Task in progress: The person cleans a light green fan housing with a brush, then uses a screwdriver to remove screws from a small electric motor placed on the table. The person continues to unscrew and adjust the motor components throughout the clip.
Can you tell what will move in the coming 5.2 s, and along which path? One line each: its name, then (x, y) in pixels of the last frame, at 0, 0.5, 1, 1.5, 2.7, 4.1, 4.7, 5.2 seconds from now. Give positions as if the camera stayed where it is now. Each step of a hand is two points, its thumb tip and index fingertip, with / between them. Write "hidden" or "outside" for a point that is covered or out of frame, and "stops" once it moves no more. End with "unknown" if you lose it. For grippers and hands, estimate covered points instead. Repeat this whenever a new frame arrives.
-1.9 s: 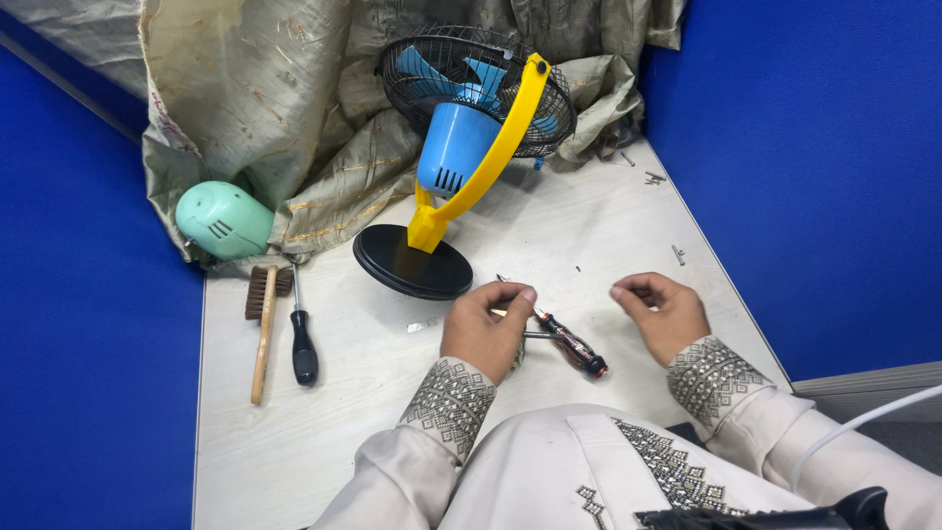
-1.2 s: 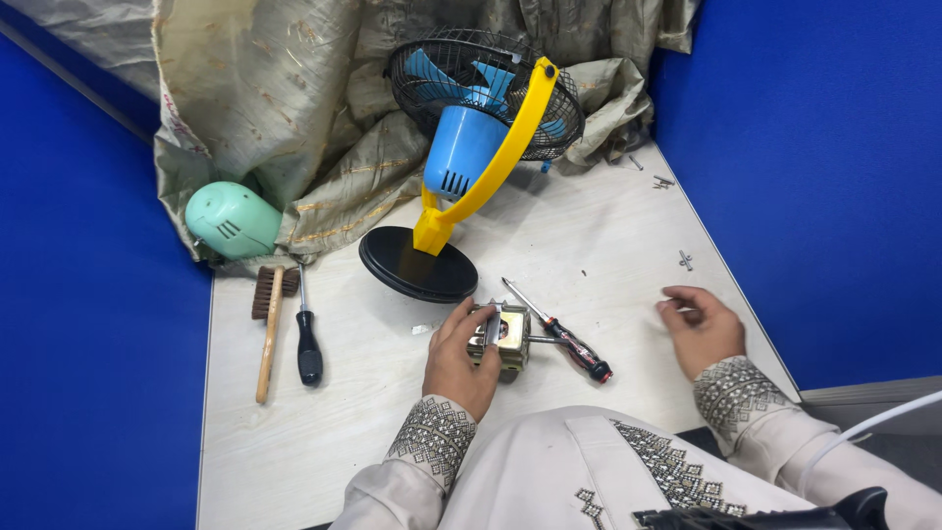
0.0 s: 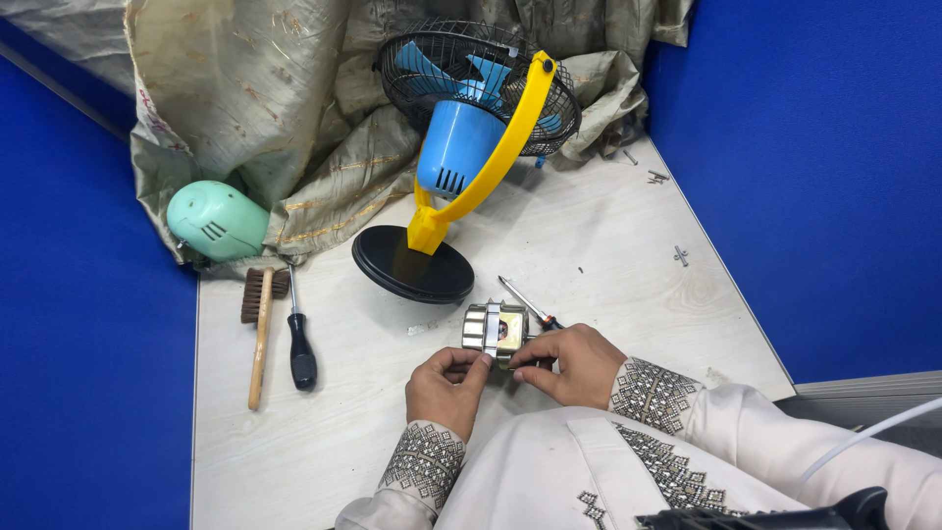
small metal electric motor: (496, 330) (497, 330) (496, 330) (497, 331) (505, 335) (508, 326) (511, 348) (506, 346)
red and black handled screwdriver: (545, 319) (545, 319) (545, 319) (545, 319) (559, 332) (596, 313) stops
long silver screw: hidden hidden hidden (524, 359) (645, 266) (625, 219) stops
left hand: (487, 359)/(481, 362) (492, 361)/(488, 369) (493, 360)/(489, 369) (492, 358)/(487, 367) (526, 350)/(491, 298) (530, 362)/(494, 300) (523, 390)/(505, 358) (517, 387)/(498, 358)
right hand: (521, 379)/(518, 367) (523, 369)/(521, 356) (526, 368)/(527, 357) (541, 366)/(543, 354) (557, 366)/(548, 315) (606, 328)/(596, 330) stops

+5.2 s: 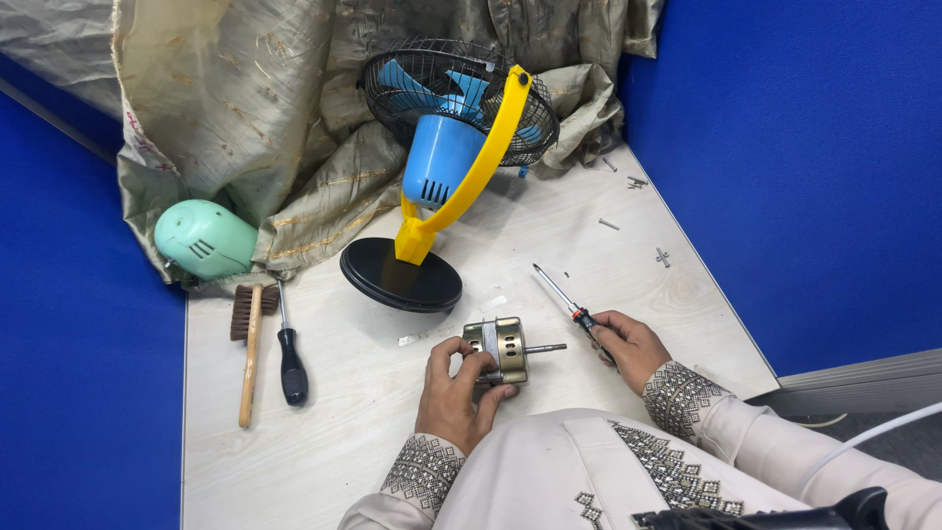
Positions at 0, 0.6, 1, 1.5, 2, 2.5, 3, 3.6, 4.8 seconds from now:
left hand: (510, 392)/(490, 364) (488, 378)/(498, 349) (490, 377)/(495, 332) (489, 380)/(485, 316) stops

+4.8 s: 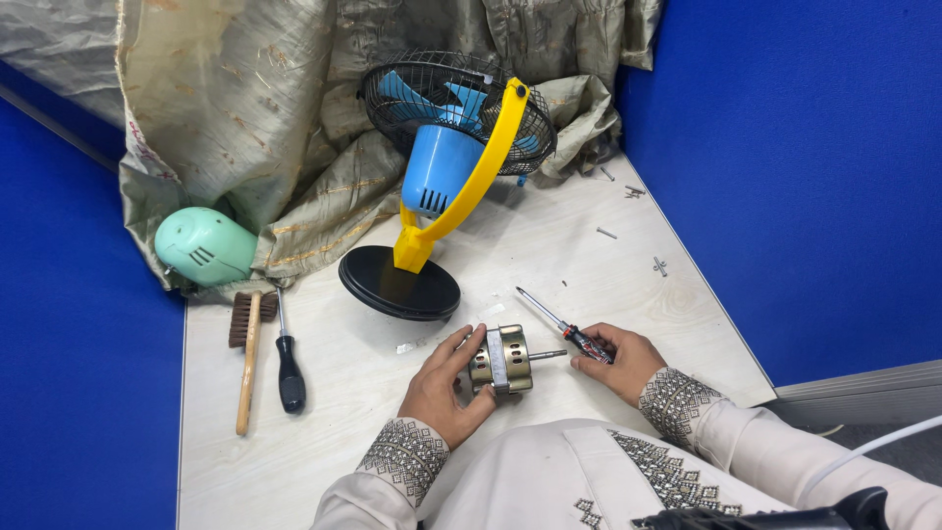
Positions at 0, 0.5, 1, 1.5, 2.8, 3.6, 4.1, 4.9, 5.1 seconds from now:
red and black handled screwdriver: (571, 333) (570, 331) (571, 330) (571, 329) (593, 350) (591, 381) (597, 379) (604, 385) (603, 386)
left hand: (489, 393)/(482, 322) (490, 392)/(483, 323) (489, 391)/(483, 322) (490, 392)/(481, 322) (488, 388)/(475, 322) (492, 383)/(477, 320) stops
right hand: (572, 365)/(580, 344) (573, 364)/(581, 344) (573, 362)/(581, 344) (574, 359)/(581, 344) (599, 363)/(592, 363) (594, 401)/(585, 389) (614, 404)/(600, 379) (627, 402)/(607, 377) (628, 403)/(606, 378)

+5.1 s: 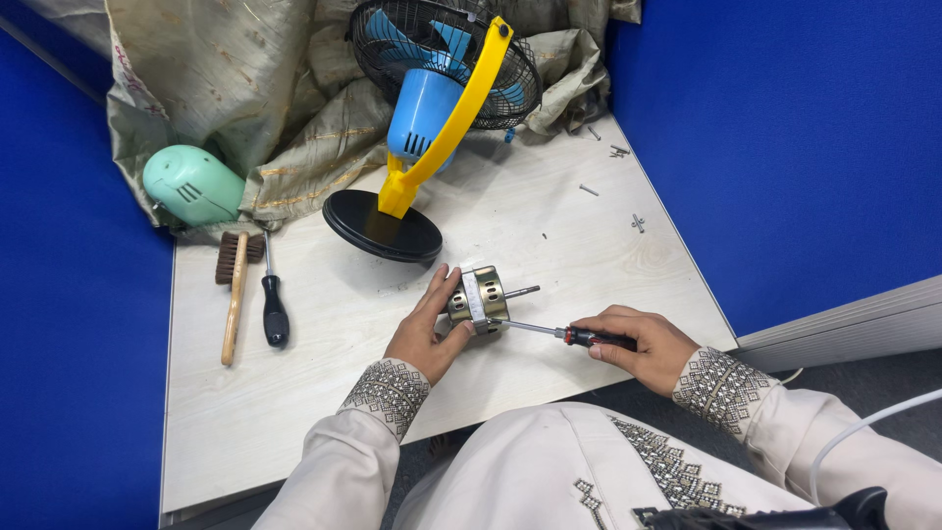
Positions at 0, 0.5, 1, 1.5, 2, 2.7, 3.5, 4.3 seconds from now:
right hand: (591, 352)/(573, 330) (588, 348)/(567, 319) (582, 337)/(579, 321) (582, 347)/(575, 329) (572, 345)/(565, 331) stops

